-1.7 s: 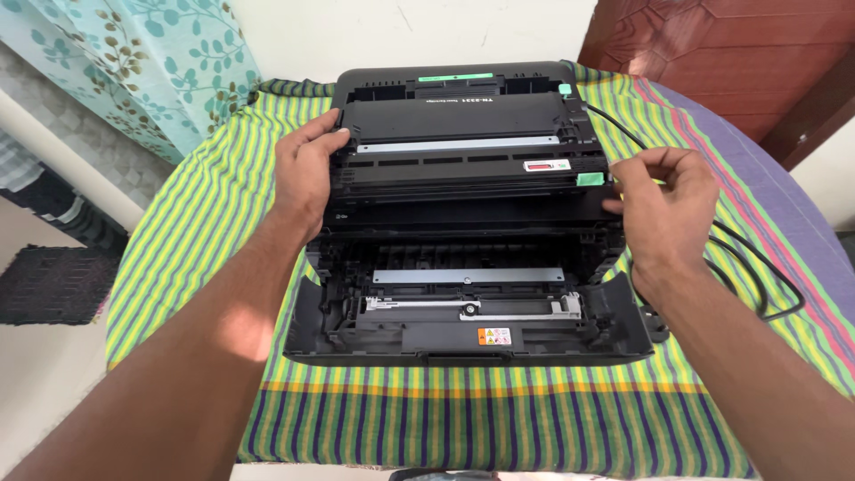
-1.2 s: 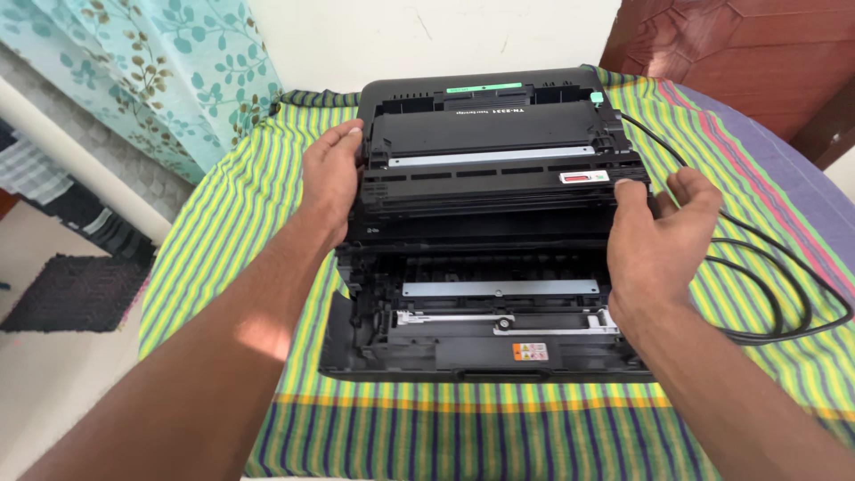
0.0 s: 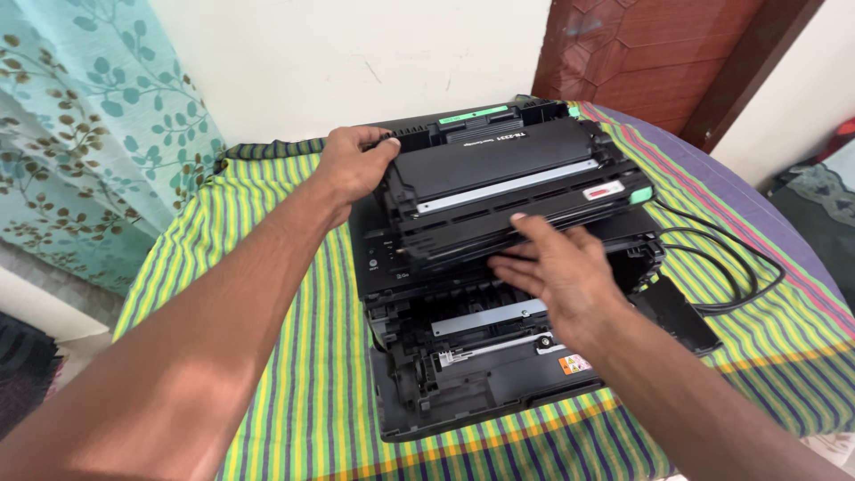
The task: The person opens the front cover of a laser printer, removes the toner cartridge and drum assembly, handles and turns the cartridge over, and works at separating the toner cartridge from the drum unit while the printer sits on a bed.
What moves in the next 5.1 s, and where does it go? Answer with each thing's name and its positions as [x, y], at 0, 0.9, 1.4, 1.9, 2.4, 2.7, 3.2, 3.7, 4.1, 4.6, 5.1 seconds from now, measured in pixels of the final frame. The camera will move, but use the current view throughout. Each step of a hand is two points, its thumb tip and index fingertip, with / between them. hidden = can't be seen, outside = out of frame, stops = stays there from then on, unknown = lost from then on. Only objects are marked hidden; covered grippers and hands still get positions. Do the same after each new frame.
black toner cartridge (TN-2331): [492, 160] [482, 163] [484, 166] [487, 150] [488, 151] [485, 148] [478, 156] [480, 156] [482, 161] [473, 160] [471, 157]
black drum unit with green lever: [518, 218] [546, 170] [550, 173] [523, 199] [522, 206] [520, 207] [496, 208] [499, 210] [501, 216] [478, 223] [479, 221]
left hand: [395, 144]/[397, 147] [448, 213]/[410, 210] [457, 217]/[453, 221] [418, 170]/[471, 173] [417, 173]/[497, 172] [421, 174]/[497, 174] [404, 188]/[492, 180] [401, 187]/[495, 179] [393, 185]/[491, 170] [387, 191]/[488, 174] [388, 191]/[499, 179]
right hand: [521, 218]/[540, 229] [564, 153]/[550, 170] [565, 152]/[550, 174] [558, 147]/[547, 168] [559, 148]/[543, 173] [570, 149]/[549, 170] [612, 181]/[574, 166] [593, 211]/[583, 170] [597, 203]/[598, 162] [505, 278]/[501, 182] [503, 255]/[501, 189]

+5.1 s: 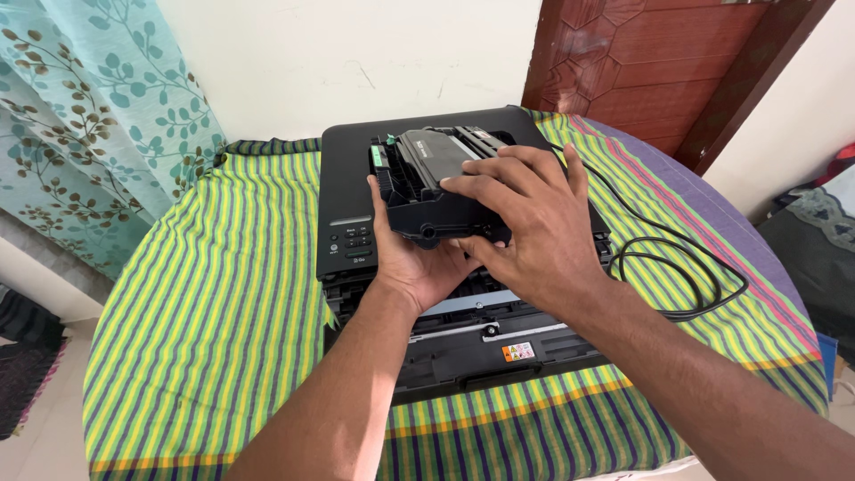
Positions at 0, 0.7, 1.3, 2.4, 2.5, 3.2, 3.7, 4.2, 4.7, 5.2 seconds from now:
black drum unit with green lever: [438, 216] [431, 217] [456, 215] [459, 216] stops
right hand: [456, 247]/[452, 185] [458, 249]/[447, 187] [501, 252]/[493, 195] [499, 234]/[512, 183] [502, 236]/[518, 182] [559, 214]/[571, 198] [577, 199]/[570, 208] [546, 236]/[542, 228] [494, 241]/[485, 256] [496, 241]/[487, 253]

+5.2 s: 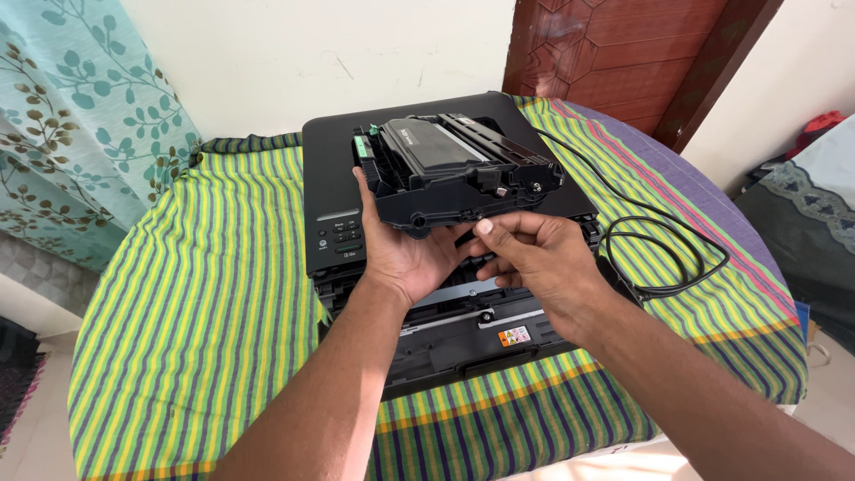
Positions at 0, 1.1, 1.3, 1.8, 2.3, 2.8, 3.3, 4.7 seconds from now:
black toner cartridge (TN-2331): [430, 147] [428, 147] [429, 147] [432, 146] [443, 145] [449, 148] [432, 153] [439, 138]
black drum unit with green lever: [452, 202] [448, 202] [449, 202] [453, 201] [468, 207] [441, 204] [429, 199] [442, 177]
left hand: [345, 175]/[450, 169] [345, 171]/[451, 163] [346, 172]/[457, 165] [354, 169]/[457, 160] [364, 165]/[447, 164] [390, 122]/[416, 150] [418, 166]/[415, 166] [339, 169]/[426, 153]
right hand: [485, 227]/[477, 239] [491, 171]/[462, 238] [497, 167]/[470, 227] [510, 156]/[490, 184] [521, 171]/[513, 177] [569, 160]/[544, 167] [549, 145]/[527, 164] [545, 135]/[536, 152]

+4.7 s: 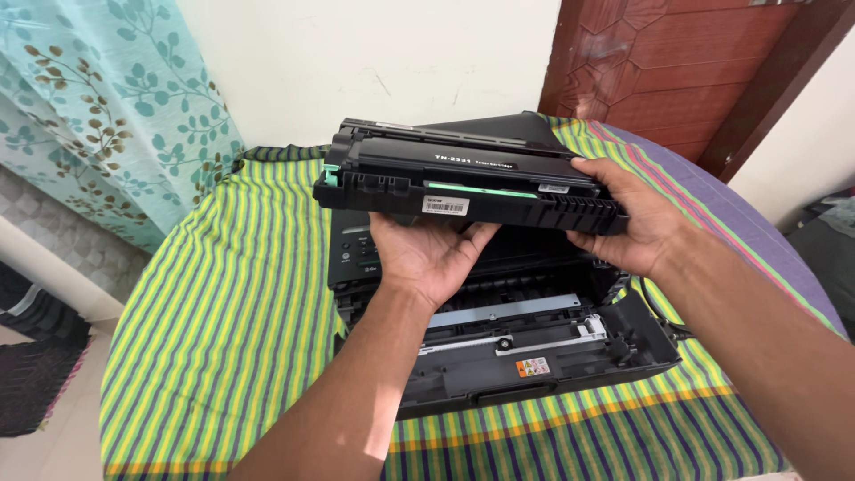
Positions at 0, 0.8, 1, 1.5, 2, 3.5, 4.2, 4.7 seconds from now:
black toner cartridge (TN-2331): [470, 159] [475, 151] [475, 152] [476, 166] [472, 174] [475, 172] [464, 171] [451, 168]
black drum unit with green lever: [470, 198] [474, 179] [475, 179] [477, 194] [478, 205] [479, 204] [469, 202] [447, 198]
left hand: [370, 185]/[456, 172] [365, 188]/[451, 181] [366, 194]/[450, 187] [382, 194]/[459, 182] [390, 196]/[460, 178] stops
right hand: [579, 160]/[569, 177] [570, 143]/[552, 175] [571, 142]/[554, 177] [571, 148]/[567, 171] [576, 161]/[567, 179] [583, 155]/[570, 183] [491, 215]/[514, 158] [460, 211]/[489, 174]

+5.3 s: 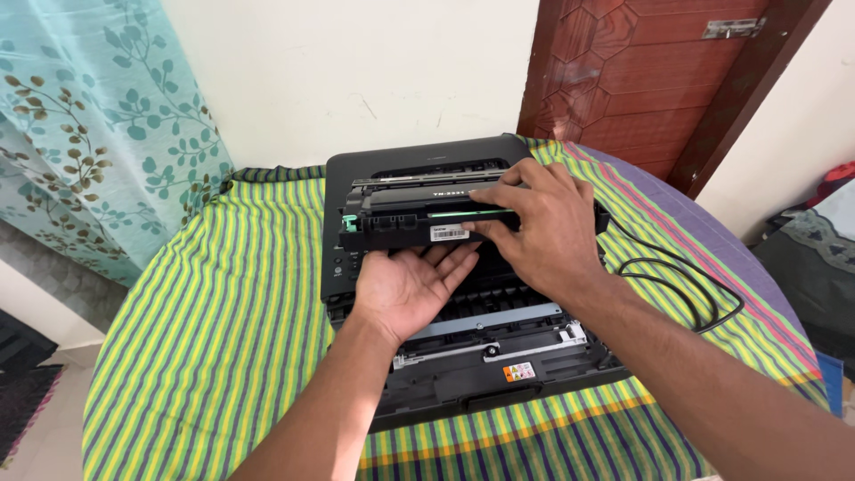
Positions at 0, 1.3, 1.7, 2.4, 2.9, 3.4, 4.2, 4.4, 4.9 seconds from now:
black toner cartridge (TN-2331): [452, 196] [475, 217] [475, 218] [477, 213] [475, 206] [471, 209] [476, 202] [478, 200] [460, 214]
black drum unit with green lever: [454, 224] [480, 259] [481, 260] [487, 253] [495, 242] [491, 245] [496, 237] [492, 237] [468, 254]
left hand: [395, 223]/[449, 219] [364, 231]/[343, 249] [387, 230]/[362, 249] [388, 237]/[374, 251] [412, 245]/[391, 272] [379, 249]/[370, 262] [400, 260]/[379, 258] [389, 255]/[371, 246] [346, 244]/[343, 233]
right hand: [475, 227]/[478, 199] [585, 203]/[592, 202] [579, 207]/[581, 228] [579, 196]/[578, 204] [560, 175]/[559, 179] [543, 200]/[559, 185] [554, 190]/[561, 179] [557, 196]/[560, 182] [542, 225]/[576, 211]

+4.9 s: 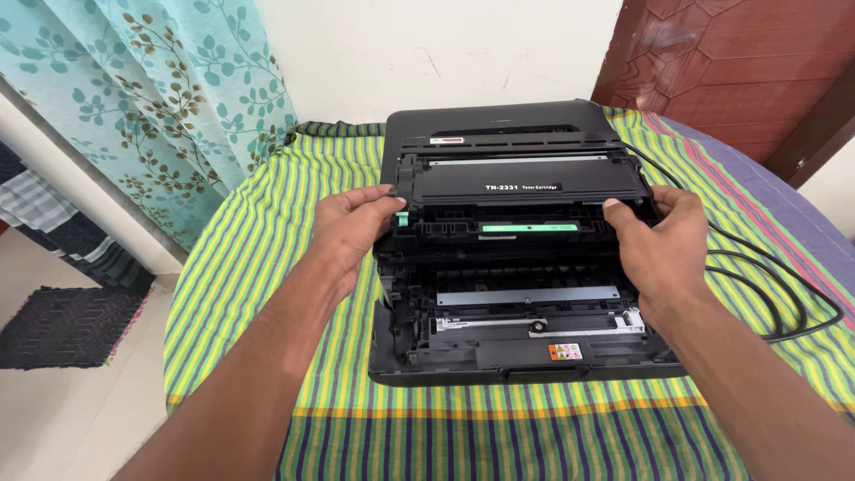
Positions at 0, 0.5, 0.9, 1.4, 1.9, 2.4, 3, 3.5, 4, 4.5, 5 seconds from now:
black toner cartridge (TN-2331): [521, 182] [525, 182] [524, 182] [525, 182] [525, 179] [524, 179] [522, 178] [523, 178] [522, 180] [524, 173] [525, 160]
left hand: [400, 203]/[398, 191] [396, 209]/[394, 210] [395, 216]/[397, 212] [398, 220]/[399, 210] [399, 229]/[399, 210] [399, 233]/[384, 200] [398, 231]/[389, 202] [400, 228]/[390, 198] [399, 224]/[392, 197] [396, 198]/[392, 180] [395, 174]/[393, 168]
right hand: [611, 201]/[652, 190] [667, 191]/[662, 198] [659, 196]/[656, 201] [657, 198]/[653, 202] [659, 193]/[656, 202] [660, 193]/[658, 202] [660, 193]/[653, 192] [648, 199]/[649, 183] [651, 197]/[649, 183] [658, 172]/[660, 170] [662, 149]/[659, 162]

